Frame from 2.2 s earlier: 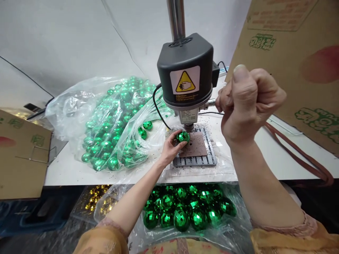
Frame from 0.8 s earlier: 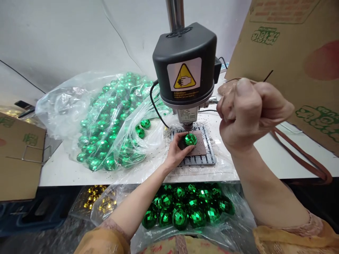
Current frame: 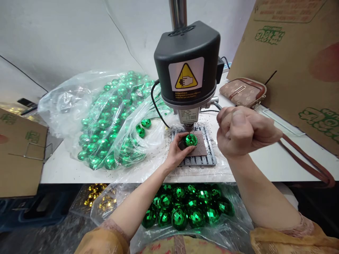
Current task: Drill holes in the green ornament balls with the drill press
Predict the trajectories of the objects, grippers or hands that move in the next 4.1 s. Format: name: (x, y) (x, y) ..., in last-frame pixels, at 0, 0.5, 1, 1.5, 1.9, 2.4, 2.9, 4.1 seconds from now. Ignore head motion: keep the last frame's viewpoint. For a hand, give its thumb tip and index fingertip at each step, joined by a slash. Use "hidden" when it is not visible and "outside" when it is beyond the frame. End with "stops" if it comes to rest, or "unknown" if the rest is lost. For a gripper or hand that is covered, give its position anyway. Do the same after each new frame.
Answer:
green faceted ornament ball: (191, 140) (191, 140) (161, 198) (152, 196) hidden hidden hidden hidden
green faceted ornament ball: (146, 123) (146, 123) (146, 123) (146, 123) (146, 123) (150, 123) (174, 136) (191, 140)
drill press lever with red knob: (228, 117) (228, 109) (223, 101) (222, 104) (221, 103) (221, 101) (223, 98) (229, 97)
left hand: (196, 146)/(188, 134) (196, 145)/(188, 134) (164, 205)/(165, 189) (148, 204)/(156, 195) (146, 140)/(154, 135) (154, 123)/(152, 119) (172, 134)/(169, 128) (195, 147)/(189, 134)
right hand: (230, 115)/(243, 136) (238, 93)/(243, 124) (248, 52)/(242, 93) (247, 55)/(244, 98) unknown

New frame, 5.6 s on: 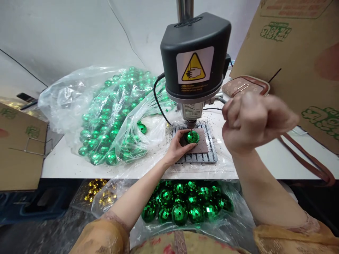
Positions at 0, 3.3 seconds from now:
drill press lever with red knob: (232, 107) (245, 58)
left hand: (197, 143)/(190, 131) (139, 253)/outside
right hand: (242, 93)/(249, 124) (166, 225)/(156, 216)

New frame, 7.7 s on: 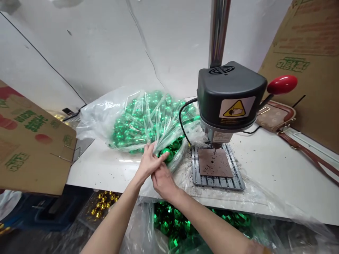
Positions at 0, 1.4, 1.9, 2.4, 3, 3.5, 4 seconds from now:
green faceted ornament ball: (167, 155) (222, 197) (208, 181) (199, 158) (207, 154) (213, 157) (214, 157)
open clear plastic bag of green balls: (199, 227) (199, 227) (204, 237) (208, 237) stops
left hand: (164, 151)/(157, 146) (218, 206)/(229, 192) (203, 179)/(205, 171) (198, 153)/(198, 148) (209, 154)/(205, 146) (217, 162)/(211, 150) (219, 164)/(213, 151)

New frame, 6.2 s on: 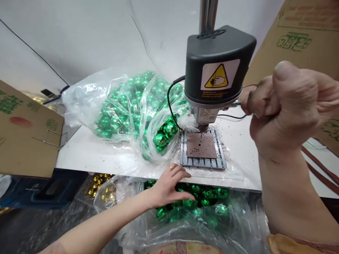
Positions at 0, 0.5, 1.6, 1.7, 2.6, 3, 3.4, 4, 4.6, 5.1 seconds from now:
green faceted ornament ball: (160, 140) (160, 134) (200, 140) (201, 140) (201, 140) (201, 141) (201, 146) hidden hidden hidden
green faceted ornament ball: (170, 128) (170, 128) (170, 128) (170, 128) (170, 128) (170, 128) (170, 128) (170, 127) (192, 136) (197, 137)
drill press lever with red knob: (249, 101) (250, 99) (257, 99) (256, 99) (247, 113) (244, 118) (255, 98) (252, 98) (257, 99) (258, 97)
left hand: (194, 192)/(189, 174) (171, 137)/(165, 128) (203, 144)/(198, 133) (204, 146)/(199, 134) (205, 146)/(199, 134) (204, 146)/(199, 135) (205, 153)/(197, 141) (173, 135)/(175, 125) (192, 134)/(190, 128) (199, 138)/(195, 131)
right hand: (277, 68)/(270, 113) (275, 71)/(269, 114) (285, 73)/(270, 113) (286, 71)/(268, 113) (254, 114)/(269, 138) (241, 128)/(261, 146) (273, 71)/(270, 113) (280, 65)/(270, 109) (284, 64)/(271, 108) (284, 62)/(275, 109)

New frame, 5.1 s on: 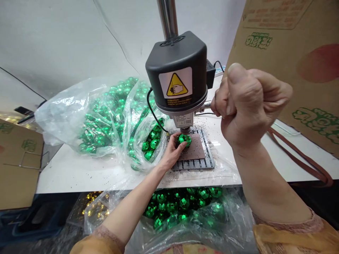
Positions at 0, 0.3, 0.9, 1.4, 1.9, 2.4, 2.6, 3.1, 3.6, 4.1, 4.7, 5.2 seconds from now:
green faceted ornament ball: (184, 140) (186, 141) (187, 144) (186, 144) (186, 144) (186, 145) (182, 148) hidden hidden hidden hidden hidden
green faceted ornament ball: hidden hidden hidden hidden hidden hidden hidden hidden (154, 139) (156, 142) (170, 140) (179, 138)
drill press lever with red knob: (220, 103) (220, 101) (220, 112) (218, 118) (218, 121) (220, 112) (217, 99) (215, 96) (217, 97) stops
left hand: (186, 141)/(182, 134) (189, 144)/(184, 136) (192, 150)/(186, 138) (192, 149)/(186, 138) (192, 149)/(185, 138) (193, 148)/(186, 138) (190, 149)/(182, 141) (162, 155)/(164, 151) (159, 144)/(159, 138) (160, 148)/(160, 139) (165, 134)/(169, 131) (177, 137)/(175, 131)
right hand: (230, 71)/(236, 113) (228, 64)/(235, 108) (233, 93)/(236, 128) (222, 119)/(242, 139) (216, 128)/(236, 144) (224, 96)/(232, 129) (220, 45)/(230, 87) (224, 38)/(231, 85) (224, 35)/(229, 85) (227, 35)/(230, 86) (228, 38)/(231, 88) (232, 30)/(235, 89)

